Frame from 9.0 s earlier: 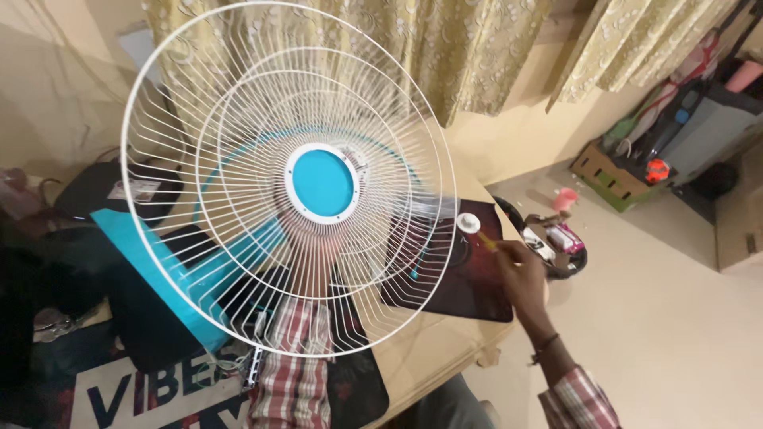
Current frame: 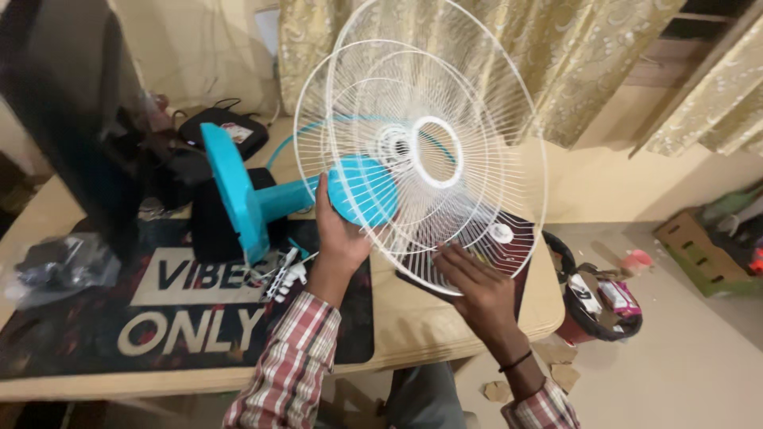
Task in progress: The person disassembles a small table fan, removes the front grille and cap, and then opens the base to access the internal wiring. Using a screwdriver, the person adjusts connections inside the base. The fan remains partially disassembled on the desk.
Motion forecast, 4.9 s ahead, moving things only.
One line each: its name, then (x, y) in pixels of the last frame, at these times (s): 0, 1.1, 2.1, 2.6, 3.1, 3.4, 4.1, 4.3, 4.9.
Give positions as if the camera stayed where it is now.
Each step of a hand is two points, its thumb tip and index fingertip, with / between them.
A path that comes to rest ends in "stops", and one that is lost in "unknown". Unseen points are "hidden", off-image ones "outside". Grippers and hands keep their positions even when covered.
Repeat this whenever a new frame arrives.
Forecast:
white wire front grille: (438, 151) (432, 164) (463, 155) (515, 143) (503, 144) (504, 147) (476, 150) (470, 151) (452, 122)
round blue cap: (361, 191) (349, 274) (362, 263) stops
blue and white table fan body: (320, 188) (320, 188) (320, 188) (352, 174) (355, 169) (353, 162) (348, 153) (345, 159) (347, 173)
left hand: (319, 179)/(360, 168) (330, 268)/(327, 253) (362, 252)/(344, 229) (367, 209)/(354, 197) (346, 181)/(346, 172) (336, 158)/(336, 154) (346, 133)/(334, 135) (351, 164)/(334, 151) (339, 204)/(324, 168)
right hand: (463, 284)/(438, 257) (449, 288)/(427, 262) (471, 270)/(457, 251) (490, 253)/(484, 230) (498, 255)/(481, 234) (495, 254)/(480, 234) (487, 258)/(472, 239) (477, 257)/(468, 237) (461, 212)/(453, 190)

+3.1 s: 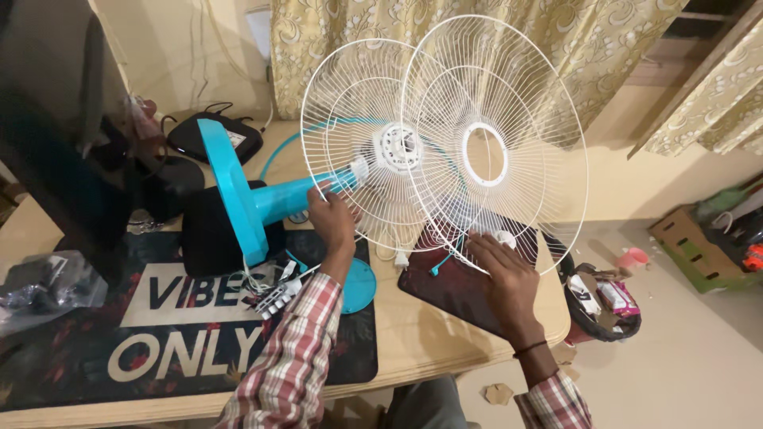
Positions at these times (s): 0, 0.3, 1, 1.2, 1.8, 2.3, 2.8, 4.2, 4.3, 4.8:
white wire front grille: (489, 150) (490, 152) (463, 158) (456, 160) (434, 131) (465, 149) (487, 163) (510, 103) (503, 92) (503, 110)
blue and white table fan body: (336, 182) (335, 173) (329, 164) (327, 171) (330, 184) (334, 182) (334, 182) (332, 179) (331, 181) (321, 179)
left hand: (329, 192)/(329, 182) (318, 168)/(319, 164) (327, 142)/(316, 144) (334, 174)/(316, 161) (324, 215)/(306, 179) (331, 227)/(307, 192) (339, 234)/(326, 208) (319, 188)/(314, 180) (318, 188)/(314, 179) (309, 181)/(300, 179)
right hand: (488, 264)/(471, 243) (485, 263)/(470, 244) (478, 268)/(462, 249) (468, 267)/(458, 247) (449, 221)/(440, 199) (481, 236)/(480, 221) (506, 266)/(509, 257) (539, 191)/(558, 185) (536, 175)/(557, 170) (529, 182)/(547, 179)

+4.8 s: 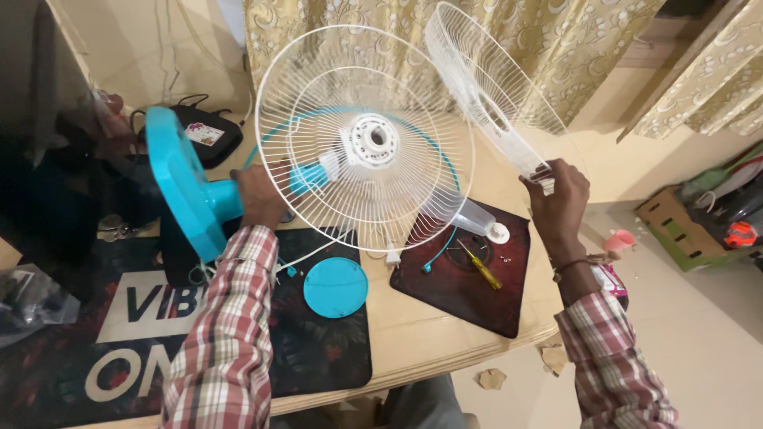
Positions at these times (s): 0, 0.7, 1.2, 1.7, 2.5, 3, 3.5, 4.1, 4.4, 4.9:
white wire front grille: (495, 101) (545, 159) (525, 174) (457, 144) (455, 152) stops
blue and white table fan body: (304, 179) (294, 174) (295, 175) (294, 176) (292, 184) stops
left hand: (291, 181)/(282, 179) (290, 196)/(274, 170) (289, 200)/(277, 169) (287, 200)/(272, 184) (293, 203)/(273, 165) (324, 275)/(293, 242) (337, 313)/(314, 285) (370, 348)/(349, 314) (368, 307)/(334, 264) (375, 298)/(348, 256)
right hand: (523, 176)/(541, 173) (555, 224)/(558, 215) (533, 236)/(532, 229) (487, 200)/(482, 194) (473, 212)/(489, 178) (436, 275)/(449, 245) (402, 309)/(408, 282) (425, 303)/(435, 275) (414, 280)/(416, 261) (411, 258)/(408, 255)

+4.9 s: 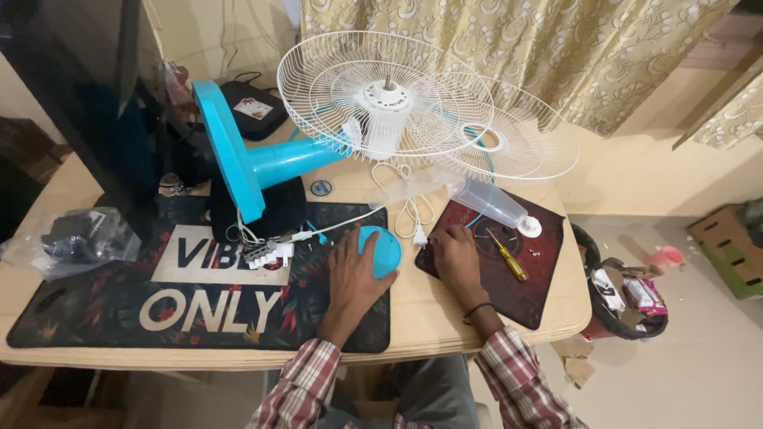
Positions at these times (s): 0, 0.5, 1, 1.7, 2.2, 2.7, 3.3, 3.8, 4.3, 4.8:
blue and white table fan body: (327, 149) (327, 149) (327, 149) (311, 150) (324, 155) (324, 155) (330, 147) (330, 160) (345, 167) (344, 156)
left hand: (396, 274)/(375, 231) (376, 268)/(360, 245) (368, 267)/(357, 249) (374, 179)/(372, 150) (371, 197)/(346, 147) (327, 216)/(303, 185) (273, 162)/(196, 122) (280, 180)/(256, 170) (310, 203)/(288, 188) (219, 180)/(200, 162)
right hand: (435, 241)/(433, 237) (462, 236)/(461, 231) (459, 146)/(460, 139) (405, 107)/(411, 88) (399, 198)/(412, 148) (403, 194)/(413, 160) (407, 193)/(418, 182) (410, 193)/(420, 178) (424, 201)/(436, 177) (464, 208)/(480, 191)

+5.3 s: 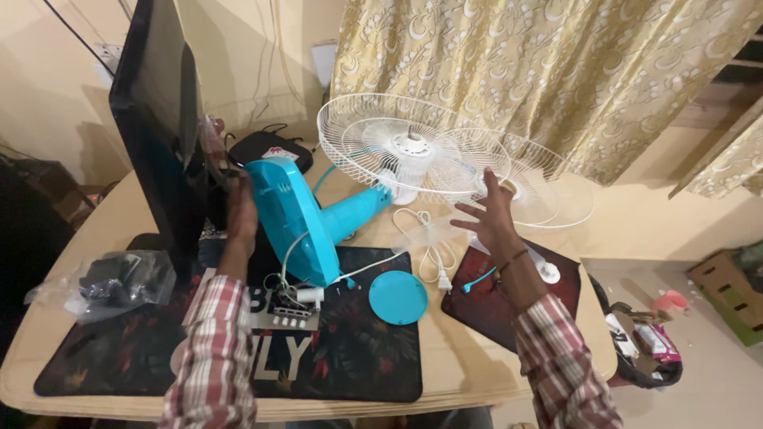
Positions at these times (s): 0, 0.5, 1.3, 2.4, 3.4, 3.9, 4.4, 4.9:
blue and white table fan body: (368, 203) (372, 208) (379, 199) (401, 224) stops
wired push-button switch block: (292, 316) (292, 316) (292, 316) (292, 316) (312, 329) (346, 347) (390, 344) (412, 304)
left hand: (245, 174)/(239, 174) (264, 192)/(274, 192) (301, 223)/(309, 222) (329, 254)/(323, 240) (333, 331)/(290, 284) (354, 326)/(319, 291) (378, 301)/(369, 283) (396, 323)/(365, 293)
right hand: (486, 173)/(491, 180) (465, 191)/(474, 182) (474, 172)/(477, 151) (507, 199)/(507, 184) (416, 308)/(407, 300) (383, 343)/(374, 310) (392, 333)/(396, 307) (419, 281)/(434, 266)

